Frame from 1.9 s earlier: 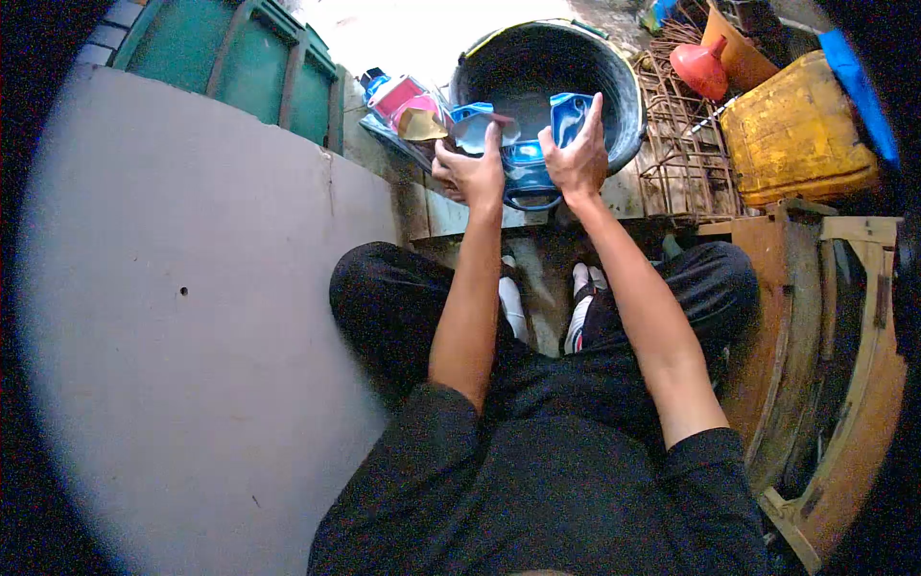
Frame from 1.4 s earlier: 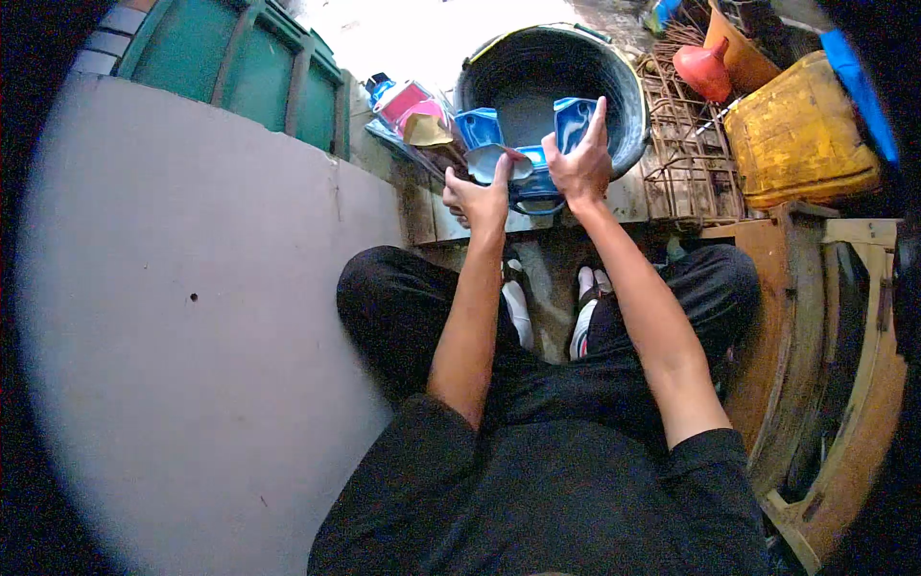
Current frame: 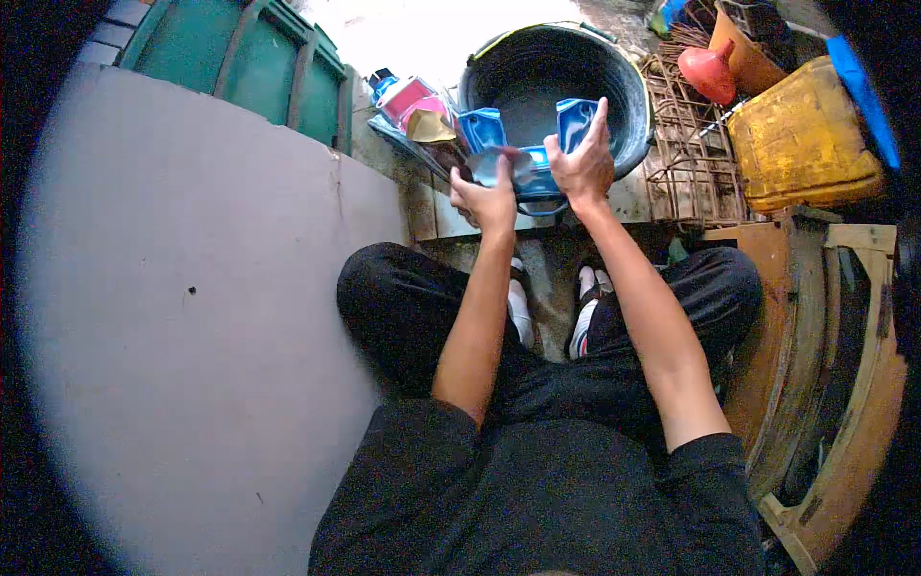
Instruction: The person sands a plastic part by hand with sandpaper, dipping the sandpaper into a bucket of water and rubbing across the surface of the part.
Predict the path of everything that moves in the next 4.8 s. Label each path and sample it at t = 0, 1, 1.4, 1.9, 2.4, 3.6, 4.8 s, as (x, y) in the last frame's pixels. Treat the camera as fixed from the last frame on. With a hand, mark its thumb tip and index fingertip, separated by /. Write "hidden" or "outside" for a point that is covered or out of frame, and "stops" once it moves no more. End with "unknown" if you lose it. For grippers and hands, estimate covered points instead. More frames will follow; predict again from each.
gray-blue sandpaper sheet: (495, 164) (499, 166) (493, 151) (511, 186) (485, 152) (517, 192) (510, 202)
left hand: (506, 158)/(448, 169) (510, 158)/(453, 172) (505, 145)/(447, 160) (527, 181)/(466, 187) (493, 144)/(439, 165) (537, 188)/(471, 188) (509, 191)/(508, 190)

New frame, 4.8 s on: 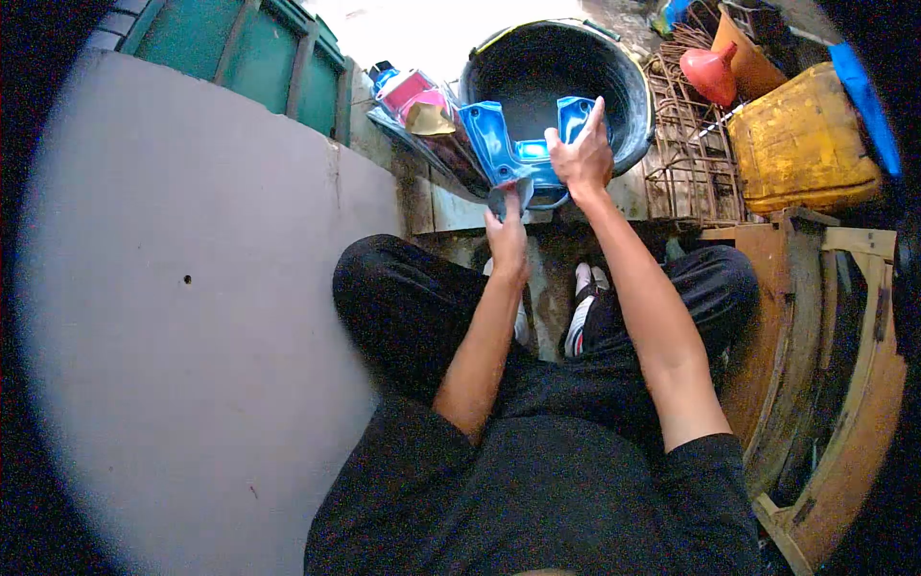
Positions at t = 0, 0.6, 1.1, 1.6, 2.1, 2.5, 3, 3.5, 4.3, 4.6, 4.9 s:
gray-blue sandpaper sheet: (508, 196) (503, 188) (501, 181) (507, 191) (490, 166) (490, 163) (506, 194) (486, 163) (476, 149) (485, 165) (482, 163)
left hand: (508, 185)/(506, 184) (499, 181)/(504, 180) (496, 171)/(499, 174) (501, 184)/(504, 185) (479, 162)/(490, 168) (483, 163)/(491, 166) (499, 179)/(497, 181) (482, 152)/(489, 152) (474, 143)/(476, 140) (481, 153)/(484, 151) (480, 151)/(484, 151)

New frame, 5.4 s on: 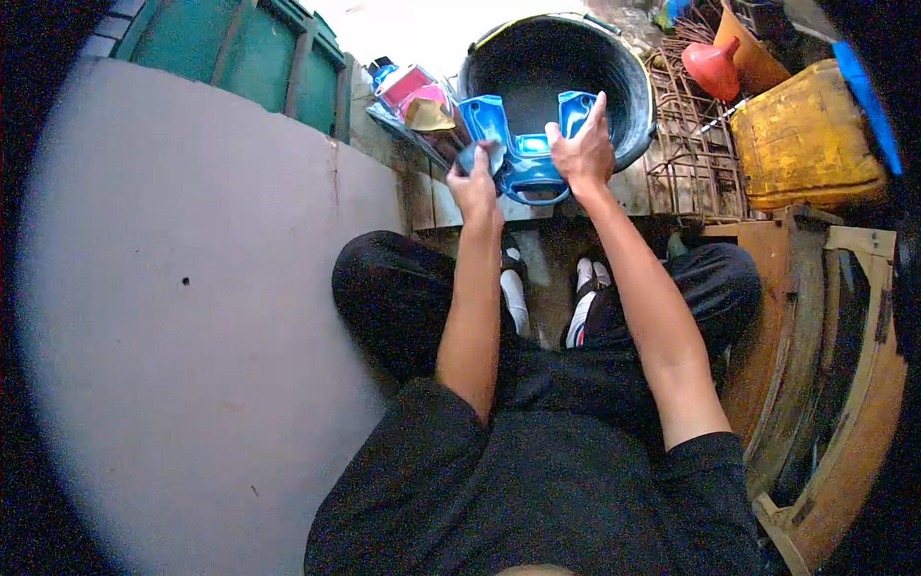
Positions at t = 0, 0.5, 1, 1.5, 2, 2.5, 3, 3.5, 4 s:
gray-blue sandpaper sheet: (481, 156) (480, 152) (482, 163) (474, 147) (477, 159) (483, 166) (463, 144) (453, 173) (488, 174)
left hand: (481, 146)/(484, 147) (475, 138)/(479, 141) (484, 148)/(484, 152) (474, 133)/(475, 139) (479, 144)/(481, 146) (483, 148)/(487, 154) (464, 129)/(466, 138) (431, 164)/(454, 172) (491, 157)/(484, 174)

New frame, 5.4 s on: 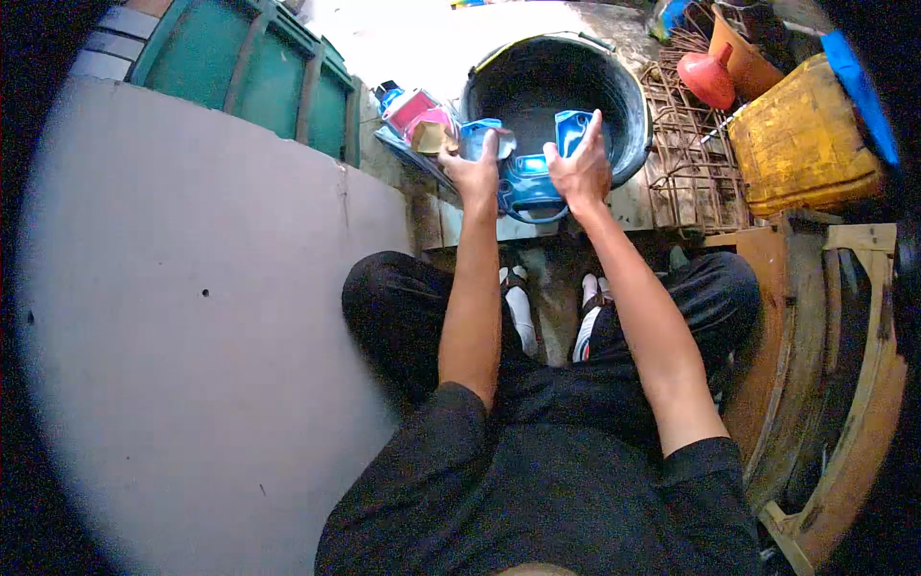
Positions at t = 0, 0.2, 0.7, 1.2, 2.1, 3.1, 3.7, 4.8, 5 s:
gray-blue sandpaper sheet: (491, 143) (482, 134) (487, 139) (483, 129) (492, 143) (483, 130) (467, 128) (495, 142) (491, 140)
left hand: (493, 131)/(447, 140) (489, 126)/(438, 136) (488, 128)/(439, 144) (488, 120)/(434, 134) (489, 129)/(442, 142) (488, 121)/(437, 130) (486, 122)/(431, 130) (501, 134)/(450, 121) (503, 131)/(468, 123)

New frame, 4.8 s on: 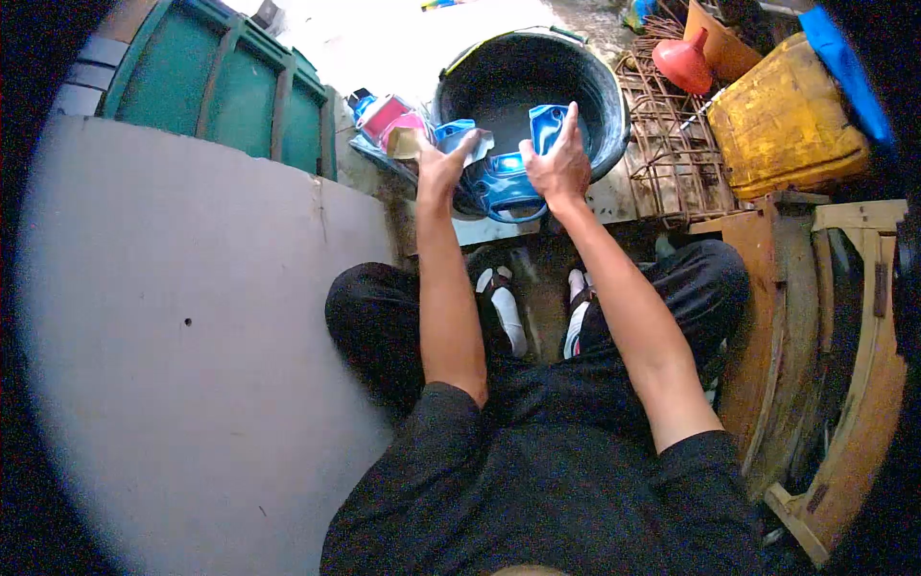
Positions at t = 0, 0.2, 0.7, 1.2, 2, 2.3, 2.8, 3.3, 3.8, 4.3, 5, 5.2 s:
gray-blue sandpaper sheet: (469, 144) (464, 142) (452, 141) (468, 155) (465, 143) (455, 129) (453, 139) (449, 129) (461, 145) (452, 131) (444, 144) (447, 153)
left hand: (475, 135)/(423, 126) (476, 132)/(441, 126) (452, 129)/(412, 133) (496, 163)/(474, 144) (478, 159)/(473, 145) (494, 144)/(456, 126) (493, 142)/(450, 127) (491, 140)/(450, 120) (499, 150)/(460, 133) (490, 131)/(454, 118) (491, 131)/(441, 129) (495, 142)/(443, 139)

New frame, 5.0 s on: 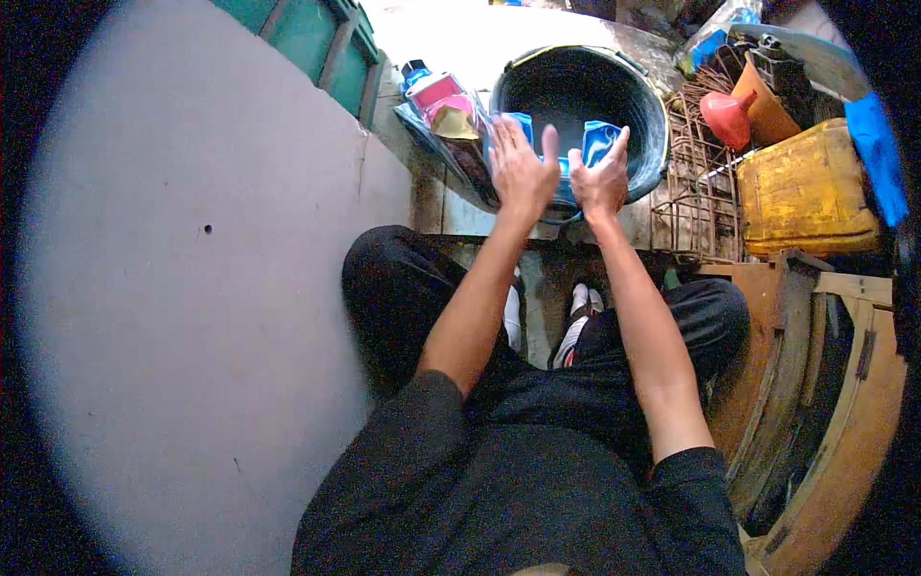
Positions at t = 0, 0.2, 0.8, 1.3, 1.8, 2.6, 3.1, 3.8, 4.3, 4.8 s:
gray-blue sandpaper sheet: (501, 131) (502, 140) (490, 127) (509, 152) (497, 133) (498, 137) (509, 157) (513, 152) (510, 131) (510, 137)
left hand: (551, 130)/(500, 116) (552, 142)/(500, 126) (541, 121)/(487, 113) (560, 160)/(509, 141) (549, 132)/(496, 119) (546, 133)/(495, 123) (562, 153)/(512, 140) (570, 155)/(522, 133) (563, 129)/(519, 112) (570, 138)/(521, 116)

